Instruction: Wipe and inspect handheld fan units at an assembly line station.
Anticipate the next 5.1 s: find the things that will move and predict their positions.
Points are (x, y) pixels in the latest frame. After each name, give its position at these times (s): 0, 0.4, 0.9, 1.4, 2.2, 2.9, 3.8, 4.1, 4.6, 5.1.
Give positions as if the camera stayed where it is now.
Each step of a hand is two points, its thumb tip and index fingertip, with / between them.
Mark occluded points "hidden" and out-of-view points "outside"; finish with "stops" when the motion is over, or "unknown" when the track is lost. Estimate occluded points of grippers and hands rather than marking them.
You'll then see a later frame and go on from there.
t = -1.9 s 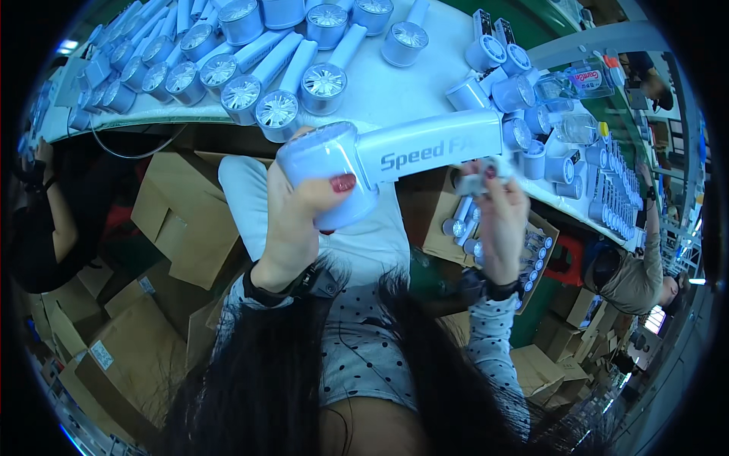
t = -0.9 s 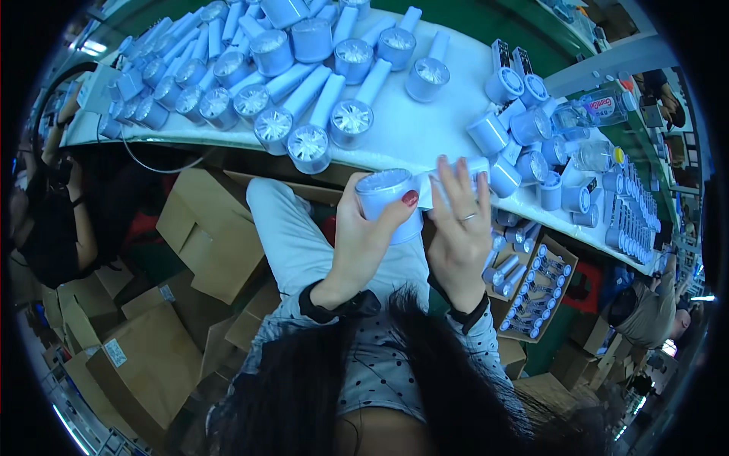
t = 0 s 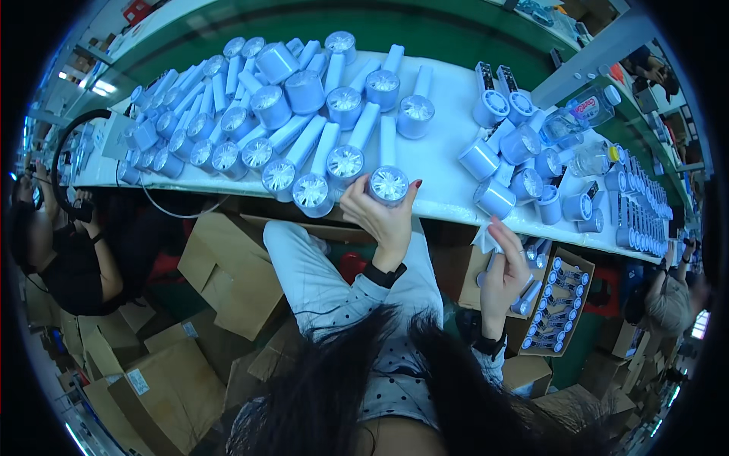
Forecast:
lavender handheld fan: hidden hidden (574, 47) (502, 14) (452, 0) (448, 230) (422, 250) (429, 258) (431, 277) (425, 296)
white wiping cloth: (486, 238) (491, 237) (515, 187) (488, 83) (460, 23) (454, 294) (489, 256) (514, 230) (419, 244) (428, 279)
left hand: (417, 184)/(366, 176) (401, 204)/(362, 190) (384, 227)/(356, 210) (388, 264)/(384, 250) (410, 267)/(410, 253) (420, 236)/(410, 203) (420, 280)/(423, 279) (425, 286)/(425, 288) (429, 298)/(405, 282) (419, 321)/(400, 325)
right hand: (502, 251)/(494, 227) (513, 239)/(497, 217) (498, 142)/(507, 174) (516, 18)/(527, 26) outside/(451, 2) (453, 271)/(451, 243) (504, 244)/(487, 233) (517, 242)/(514, 221) (454, 285)/(439, 257) (448, 280)/(439, 270)

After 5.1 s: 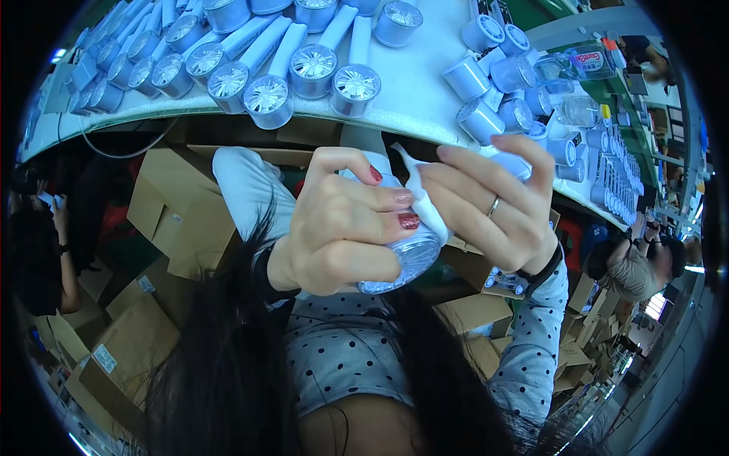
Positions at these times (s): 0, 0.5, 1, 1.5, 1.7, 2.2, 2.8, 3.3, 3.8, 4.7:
lavender handheld fan: (419, 219) (423, 215) (423, 217) (392, 202) (402, 196) (393, 201) (392, 205) (382, 161) (414, 130) (413, 163)
white wiping cloth: (421, 196) (421, 193) (423, 208) (581, 165) (546, 140) (446, 178) (487, 188) (515, 179) (514, 176) (511, 169)
left hand: (414, 252)/(394, 259) (414, 257)/(402, 264) (408, 257)/(392, 273) (386, 245)/(333, 203) (391, 231)/(342, 165) (377, 237)/(324, 188) (380, 252)/(313, 176) (370, 179)/(340, 127) (434, 171)/(368, 127) (359, 159)/(354, 129)
right hand: (447, 200)/(438, 186) (449, 190)/(440, 178) (443, 190)/(431, 177) (561, 187)/(555, 161) (532, 150)/(535, 116) (455, 210)/(463, 169) (476, 203)/(475, 163) (533, 177)/(525, 151) (437, 167)/(421, 181) (494, 144)/(490, 132)

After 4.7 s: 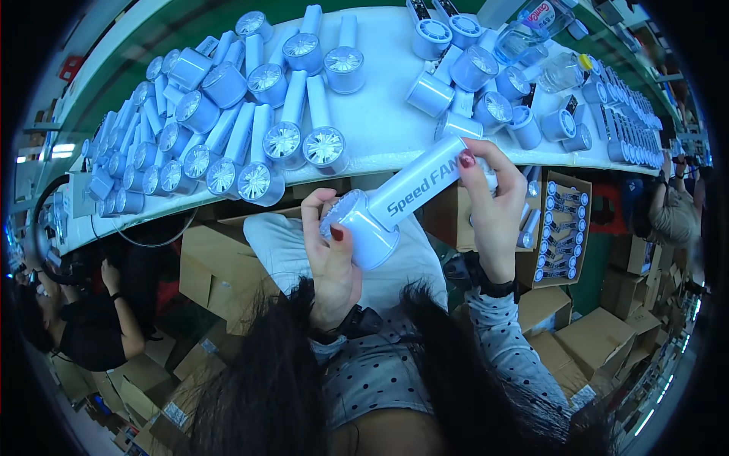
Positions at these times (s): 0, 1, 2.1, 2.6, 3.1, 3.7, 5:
lavender handheld fan: (385, 209) (374, 208) (368, 213) (369, 214) (371, 214) (363, 222) (387, 139)
white wiping cloth: (487, 179) (452, 170) (484, 164) (456, 164) (455, 170) (453, 180) (490, 192)
left hand: (331, 225)/(330, 191) (354, 229)/(319, 205) (328, 231)/(314, 202) (344, 234)/(313, 208) (354, 238)/(308, 205) (353, 240)/(299, 213) (411, 155)/(368, 156)
right hand: (460, 160)/(456, 148) (447, 152)/(449, 136) (496, 159)/(497, 135) (449, 163)/(439, 137) (443, 166)/(440, 141) (443, 173)/(439, 131) (497, 155)/(484, 141)

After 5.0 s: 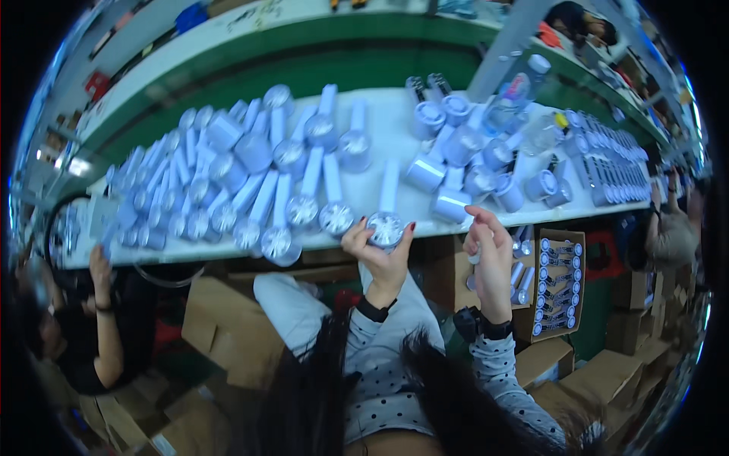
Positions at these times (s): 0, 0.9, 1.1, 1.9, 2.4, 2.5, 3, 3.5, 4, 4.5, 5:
white wiping cloth: (474, 253) (446, 225) (447, 218) (443, 206) (449, 215) (449, 215) (447, 217) (454, 221) stops
clear bottle with yellow cap: (543, 135) (543, 135) (536, 129) (507, 237) (505, 241) (505, 241) (506, 239) (507, 242) (504, 244) (501, 245) (495, 243)
left hand: (407, 226)/(371, 228) (454, 227)/(454, 210) (448, 222)/(450, 205) (446, 213)/(447, 192) (457, 226)/(458, 206) (458, 228)/(460, 209) (455, 226)/(455, 208) (460, 229)/(458, 210) stops
right hand: (478, 220)/(467, 210) (536, 140)/(546, 140) (524, 130)/(551, 136) (509, 260)/(520, 215) (519, 259)/(524, 221) (520, 257)/(525, 221) (518, 258)/(523, 219) (522, 261)/(529, 219) (524, 259)/(525, 220) stops

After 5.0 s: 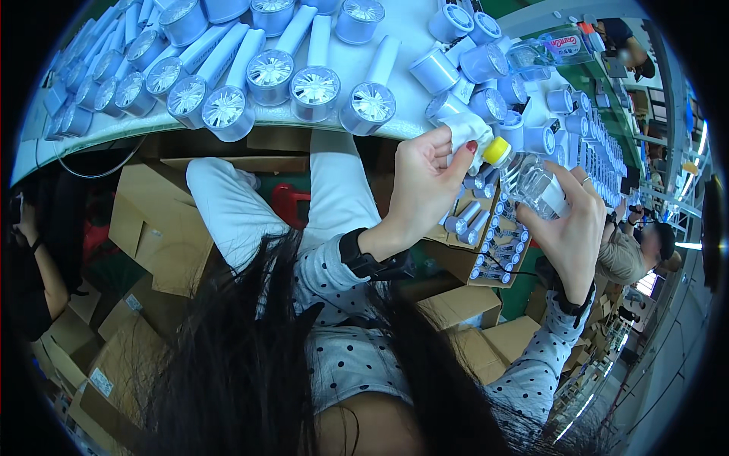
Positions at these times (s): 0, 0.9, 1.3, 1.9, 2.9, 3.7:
lavender handheld fan: (374, 88) (374, 88) (374, 88) (374, 88) (379, 157) (363, 155)
white wiping cloth: (467, 137) (462, 114) (433, 100) (444, 150) (468, 118) (462, 128)
clear bottle with yellow cap: (532, 184) (575, 105) (581, 108) stops
left hand: (477, 147)/(480, 127) (462, 114)/(467, 98) (424, 93)/(434, 79) (393, 152)/(380, 122) (351, 176)/(311, 116) (317, 177)/(291, 121)
right hand: (533, 207)/(547, 167) (559, 96)/(578, 114) (581, 115)/(596, 123) (470, 141)/(449, 121) (477, 122)/(456, 60) (482, 109)/(453, 84)

